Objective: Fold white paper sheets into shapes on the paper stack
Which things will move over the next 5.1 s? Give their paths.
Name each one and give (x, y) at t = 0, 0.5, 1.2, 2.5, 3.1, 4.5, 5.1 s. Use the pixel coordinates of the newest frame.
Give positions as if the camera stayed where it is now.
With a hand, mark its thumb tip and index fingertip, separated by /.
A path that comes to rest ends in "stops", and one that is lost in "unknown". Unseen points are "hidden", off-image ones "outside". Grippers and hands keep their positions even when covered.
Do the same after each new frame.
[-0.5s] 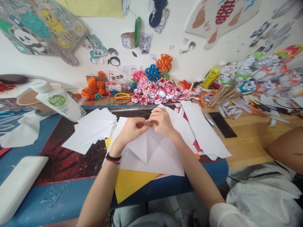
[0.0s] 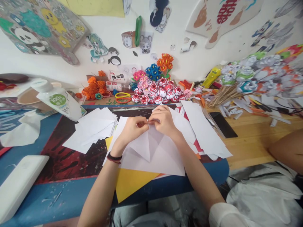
small creased white paper: (146, 142) (151, 135) (154, 123) (154, 128) (164, 106) (159, 111) (148, 115)
large white paper sheet: (154, 156) (154, 156) (151, 153) (150, 159) (145, 144) stops
left hand: (145, 126)/(146, 129) (145, 126)/(146, 130) (142, 117)/(143, 118) (144, 125)/(146, 128) (142, 122)/(146, 121) (151, 119)/(148, 123) (149, 118)/(144, 124)
right hand: (153, 119)/(150, 123) (156, 115)/(154, 120) (168, 109)/(166, 113) (155, 114)/(152, 121) (179, 100)/(176, 100) (167, 107)/(175, 92) (143, 131)/(148, 105)

